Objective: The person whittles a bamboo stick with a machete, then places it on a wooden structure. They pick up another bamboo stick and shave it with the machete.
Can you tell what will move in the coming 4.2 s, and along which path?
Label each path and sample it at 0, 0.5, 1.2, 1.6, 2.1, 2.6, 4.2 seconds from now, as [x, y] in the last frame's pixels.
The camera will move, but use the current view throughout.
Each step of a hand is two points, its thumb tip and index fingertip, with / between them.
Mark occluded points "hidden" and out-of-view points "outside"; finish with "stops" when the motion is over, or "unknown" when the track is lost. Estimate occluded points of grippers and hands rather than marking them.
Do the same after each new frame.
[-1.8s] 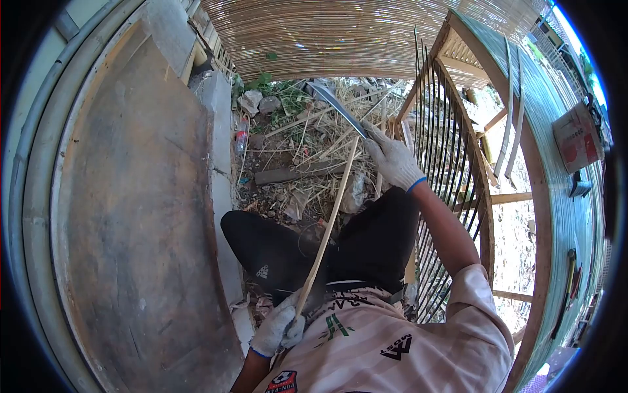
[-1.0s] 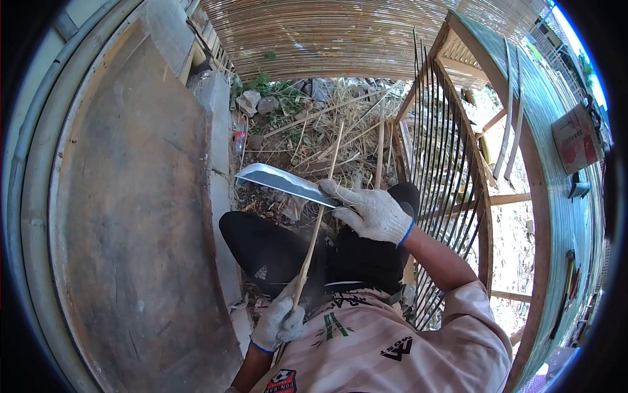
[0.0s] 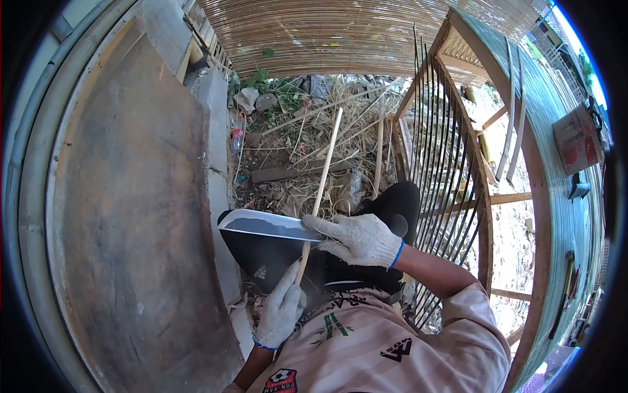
steel machete: [277, 227] [296, 171] [378, 133] [342, 199] [352, 192] [352, 194] hidden
smooth bamboo stick: [319, 196] [323, 212] [281, 157] [102, 0] [153, 47] [295, 73] [560, 180]
left hand: [296, 289]/[295, 264] [297, 300]/[299, 277] [265, 273]/[267, 254] [130, 123]/[136, 91] unknown
right hand: [324, 247]/[309, 213] [334, 207]/[327, 175] [378, 149]/[373, 162] [332, 211]/[326, 218] [343, 203]/[336, 210] [345, 207]/[340, 211] [378, 269]/[374, 268]

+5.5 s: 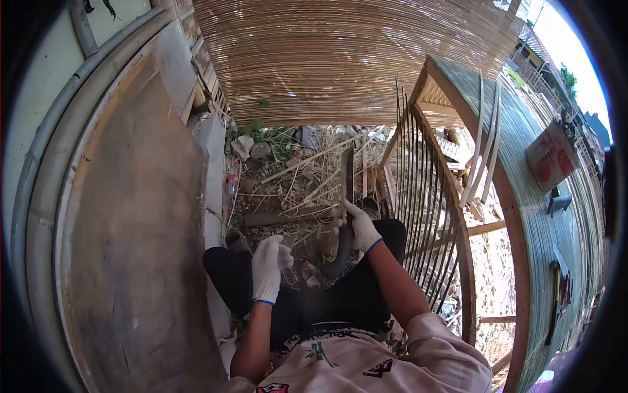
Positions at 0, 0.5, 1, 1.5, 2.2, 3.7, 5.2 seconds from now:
steel machete: [347, 187] [343, 159] [322, 157] [332, 158] [339, 228] [269, 176] [228, 204]
rough flat bamboo stick: [336, 172] [336, 172] [335, 170] [310, 142] [240, 165] [253, 150] [208, 169]
left hand: [272, 241]/[279, 239] [301, 196]/[298, 197] [308, 201]/[305, 203] [280, 157]/[279, 152] [118, 107]/[126, 105] [155, 89]/[171, 99] [105, 144]/[122, 140]
right hand: [346, 200]/[339, 207] [336, 163]/[334, 168] [323, 168]/[321, 174] [329, 176]/[328, 179] [336, 240]/[325, 242] [282, 232]/[286, 225] [261, 242]/[265, 247]

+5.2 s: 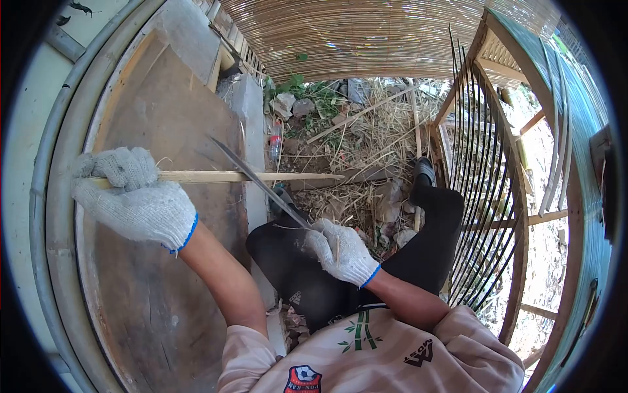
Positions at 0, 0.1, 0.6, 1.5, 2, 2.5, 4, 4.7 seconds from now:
steel machete: [267, 190] [277, 188] [303, 175] [324, 169] [337, 173] [330, 169] [340, 175] [340, 176]
rough flat bamboo stick: [226, 177] [232, 173] [254, 136] [275, 134] [270, 135] [263, 140] [244, 151] [252, 149]
left hand: [87, 174]/[105, 160] [85, 167]/[105, 156] [96, 94]/[115, 88] [108, 53]/[116, 48] [106, 51]/[111, 44] [93, 64]/[100, 56] [84, 58]/[88, 70] [96, 59]/[101, 59]
right hand: [309, 235]/[314, 237] [313, 229]/[319, 232] [334, 208]/[340, 212] [350, 193]/[353, 203] [355, 194]/[358, 202] [352, 192]/[353, 198] [354, 193]/[356, 203] [356, 194]/[359, 204]

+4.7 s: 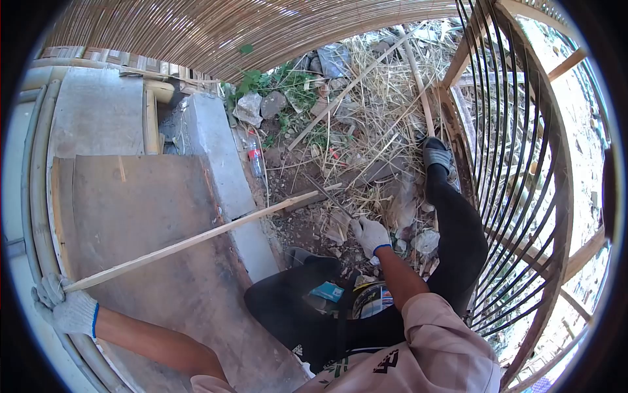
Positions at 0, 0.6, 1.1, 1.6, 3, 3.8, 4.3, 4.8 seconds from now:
steel machete: [332, 199] [349, 198] [350, 240] [301, 270] [248, 303] [332, 252] [234, 312] [226, 314]
rough flat bamboo stick: [204, 237] [188, 267] [170, 365] outside outside outside outside outside
right hand: [354, 221]/[361, 227] [366, 215]/[375, 223] [356, 269]/[372, 255] [335, 324]/[347, 308] [302, 342]/[309, 328] [345, 282]/[357, 275] [291, 353]/[299, 339] [282, 354]/[289, 342]

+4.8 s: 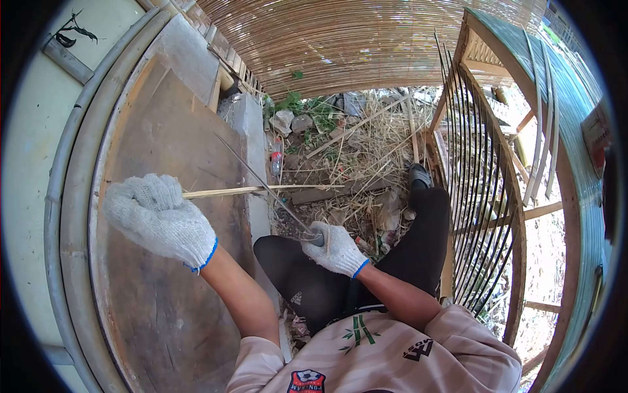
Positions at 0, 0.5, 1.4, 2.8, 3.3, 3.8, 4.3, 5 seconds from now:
steel machete: [272, 193] [298, 194] [270, 193] [337, 211] [271, 202] [275, 202] [293, 197] [328, 206]
left hand: [115, 191]/[135, 194] [112, 194]/[132, 205] [115, 189]/[138, 196] [109, 197]/[131, 207] [114, 195]/[135, 208] [113, 201]/[130, 212] [108, 194]/[127, 210] [108, 197]/[125, 211]
right hand: [305, 245]/[311, 239] [324, 237]/[330, 232] [305, 244]/[309, 237] [351, 241]/[357, 243] [308, 252]/[313, 245] [309, 248]/[314, 243] [321, 237]/[328, 235] [340, 230]/[347, 233]

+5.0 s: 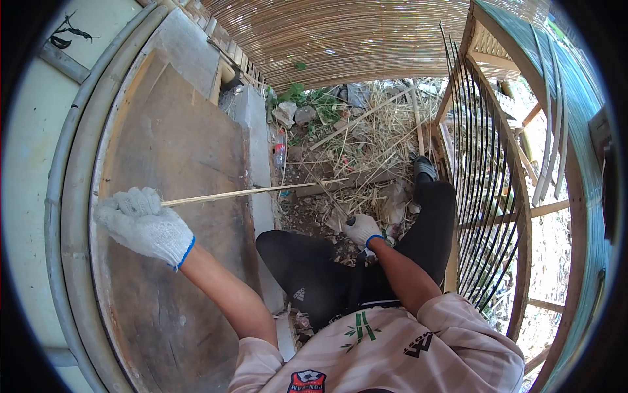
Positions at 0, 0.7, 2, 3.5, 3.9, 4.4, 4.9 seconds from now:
steel machete: [332, 199] [260, 182] [345, 211] [295, 185] [328, 189] [328, 197] [247, 182]
rough flat bamboo stick: [238, 193] [239, 193] [239, 197] [249, 181] [262, 178] [267, 180] [250, 189]
left hand: [104, 199]/[121, 212] [107, 184]/[128, 202] [102, 192]/[131, 206] [100, 168]/[133, 188] [104, 163]/[134, 188] [103, 164]/[140, 186] [105, 183]/[141, 196]
right hand: [343, 225]/[351, 227] [292, 244]/[298, 232] [355, 242]/[361, 242] [323, 217]/[332, 227] [348, 211]/[351, 221] [346, 215]/[350, 230] [298, 230]/[304, 237]

